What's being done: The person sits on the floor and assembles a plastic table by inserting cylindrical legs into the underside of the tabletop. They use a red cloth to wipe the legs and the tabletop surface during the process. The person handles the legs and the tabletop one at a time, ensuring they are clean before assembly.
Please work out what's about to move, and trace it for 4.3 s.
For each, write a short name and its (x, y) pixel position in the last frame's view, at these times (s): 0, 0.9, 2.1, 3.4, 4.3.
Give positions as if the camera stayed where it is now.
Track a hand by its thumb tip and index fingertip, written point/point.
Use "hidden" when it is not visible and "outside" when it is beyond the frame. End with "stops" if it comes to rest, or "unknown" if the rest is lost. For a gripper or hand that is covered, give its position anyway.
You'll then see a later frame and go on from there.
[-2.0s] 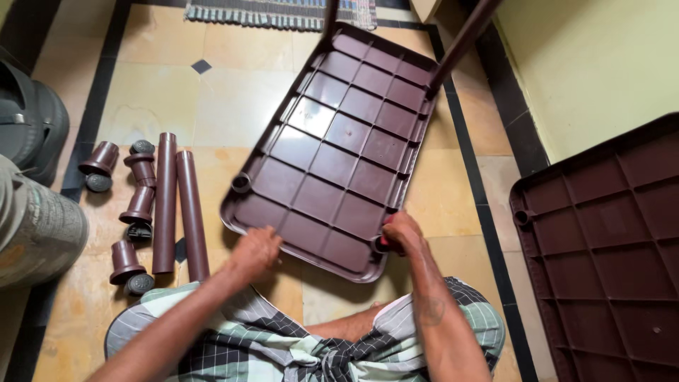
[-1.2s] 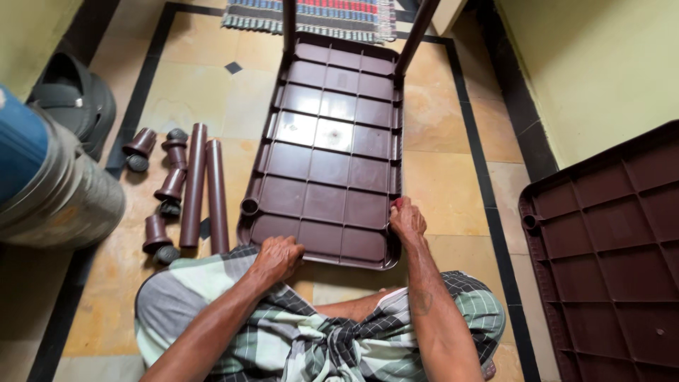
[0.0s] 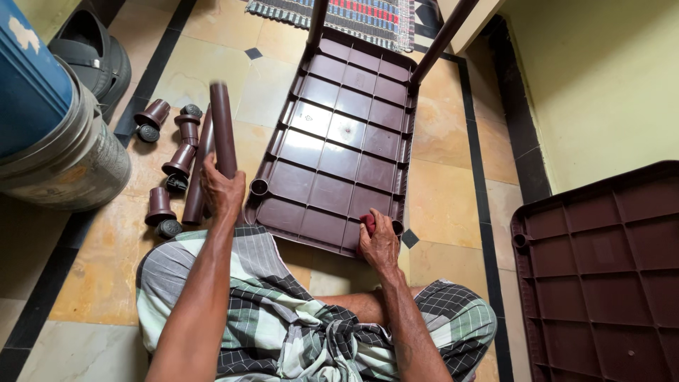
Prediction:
maroon cylindrical table leg: (224, 140) (307, 164) (276, 148) (298, 157) (287, 167)
red cloth: (368, 222) (345, 206) (293, 157) (332, 157) (292, 137)
left hand: (239, 175)/(208, 156) (266, 172)/(266, 174) (282, 199)/(274, 182) (309, 170)/(297, 167) (314, 180)/(305, 167)
right hand: (361, 225)/(372, 209) (365, 174)/(370, 159) (265, 124)/(279, 111) (310, 119)/(319, 122) (276, 126)/(286, 143)

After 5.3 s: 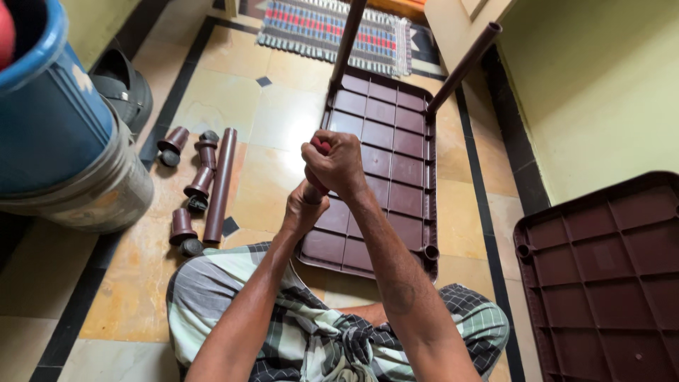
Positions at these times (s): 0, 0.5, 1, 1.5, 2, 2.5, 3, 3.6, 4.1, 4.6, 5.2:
maroon cylindrical table leg: (314, 188) (319, 185) (330, 185) stops
red cloth: (321, 152) (342, 165) (364, 242) (362, 242) (366, 260) (360, 261) (357, 256) (369, 250) (371, 239) (354, 232) (388, 260)
left hand: (325, 199)/(323, 192) (322, 209)/(302, 194) (357, 239)/(356, 234) (353, 243)/(353, 233) (346, 237)/(350, 236) (334, 227)/(353, 232) (346, 247)/(357, 239) (332, 221)/(338, 216) (331, 222)/(356, 225) (344, 231)/(368, 248) (383, 252)/(373, 212)
right hand: (309, 144)/(317, 162) (364, 144)/(347, 146) (361, 251)/(372, 223) (359, 252)/(347, 245) (393, 248)/(383, 243) (394, 242)/(374, 250) (363, 255)/(361, 249) (421, 242)/(412, 240) (413, 244)/(412, 233) (343, 269)/(364, 240) (404, 238)/(401, 227)

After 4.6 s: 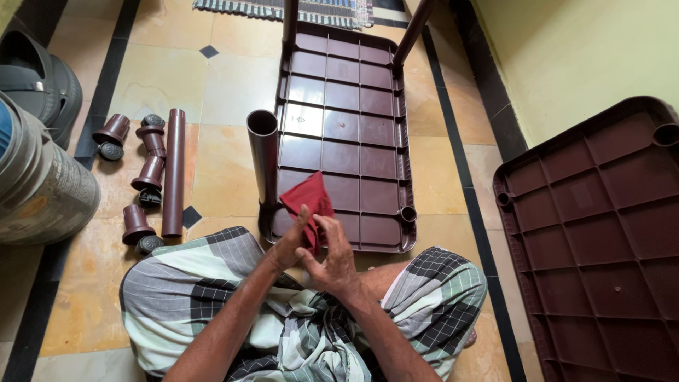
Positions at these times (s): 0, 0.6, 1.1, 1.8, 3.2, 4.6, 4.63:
red cloth: (309, 207) (345, 233) (334, 234) (319, 252) (317, 250) (334, 227) (334, 227)
left hand: (300, 208)/(331, 221) (335, 226)/(324, 184) (318, 209)/(327, 213) (321, 208)/(330, 215) (319, 223)/(325, 214) (294, 217)/(298, 221) (294, 217)/(296, 221)
right hand: (299, 250)/(317, 215) (361, 207)/(356, 195) (347, 204)/(351, 199) (333, 217)/(332, 213) (332, 230)/(331, 219) (376, 210)/(376, 205) (377, 210)/(377, 205)

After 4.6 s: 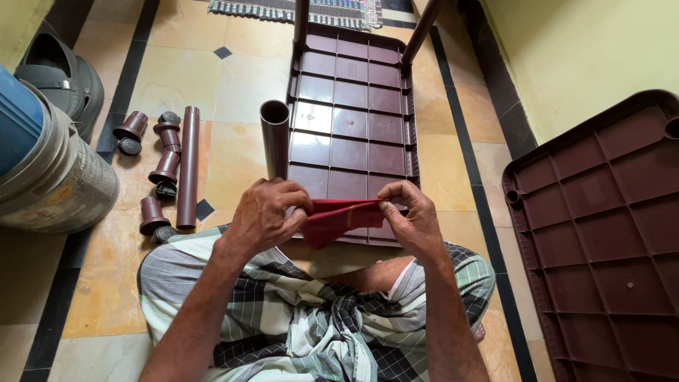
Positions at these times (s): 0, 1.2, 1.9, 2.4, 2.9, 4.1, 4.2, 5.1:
red cloth: (341, 220) (337, 248) (374, 229) (348, 238) (323, 218) (351, 243) (353, 228) (332, 235)
left hand: (302, 209)/(303, 213) (321, 210)/(312, 179) (361, 240)/(368, 225) (304, 191)/(364, 199) (281, 184)/(330, 179) (313, 203)/(330, 196) (317, 197)/(333, 188) (306, 206)/(317, 208)
right hand: (383, 203)/(383, 199) (326, 204)/(336, 203) (356, 167)/(368, 171) (355, 143)/(371, 126) (301, 267)/(316, 216) (395, 233)/(394, 225) (400, 224)/(396, 215) (357, 222)/(346, 226)

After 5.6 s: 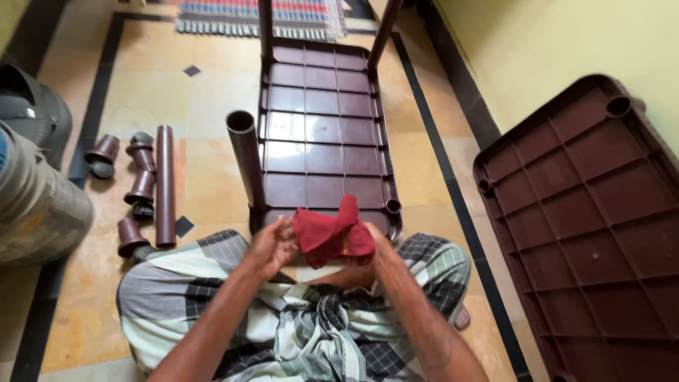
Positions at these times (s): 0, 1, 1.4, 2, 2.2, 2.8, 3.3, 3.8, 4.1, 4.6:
red cloth: (333, 235) (313, 234) (318, 201) (328, 221) (332, 218) (326, 219) (336, 214) (353, 214) (339, 204) (346, 180)
left hand: (282, 217)/(300, 221) (313, 201)/(314, 185) (302, 199)/(308, 188) (297, 191)/(312, 206) (289, 190)/(316, 195) (308, 199)/(313, 192) (303, 187)/(305, 174) (303, 191)/(311, 191) (298, 185)/(308, 187) (305, 175)/(311, 137)
right hand: (339, 230)/(327, 237) (305, 221)/(309, 180) (338, 195)/(336, 194) (344, 201)/(338, 200) (348, 201)/(341, 197) (354, 205)/(347, 196) (376, 206)/(373, 184) (393, 206)/(391, 182) (399, 188)/(389, 174) (387, 178)/(394, 144)

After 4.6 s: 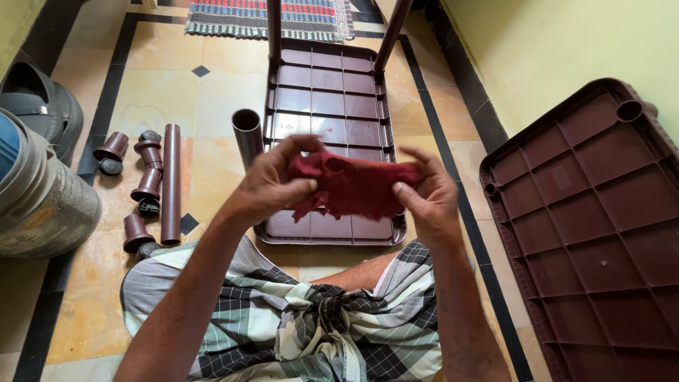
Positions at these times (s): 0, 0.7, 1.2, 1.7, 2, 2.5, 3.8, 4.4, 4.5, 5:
maroon plastic shelf panel: (587, 228) (587, 228) (587, 228) (587, 228) (587, 228) (587, 228) outside outside outside outside
red cloth: (352, 186) (334, 215) (334, 229) (332, 228) (329, 226) (336, 239) outside outside outside outside
left hand: (311, 180)/(318, 141) (319, 200)/(324, 191) (312, 214)/(322, 200) (302, 208)/(310, 197) (295, 207)/(306, 198) (315, 251)/(316, 231) outside outside/(650, 196) outside/(651, 196) outside/(643, 198)
right hand: (394, 185)/(402, 150) (380, 205)/(358, 194) (370, 234)/(366, 212) (365, 221)/(362, 207) (379, 211)/(363, 201) (362, 222)/(360, 213) outside outside outside outside

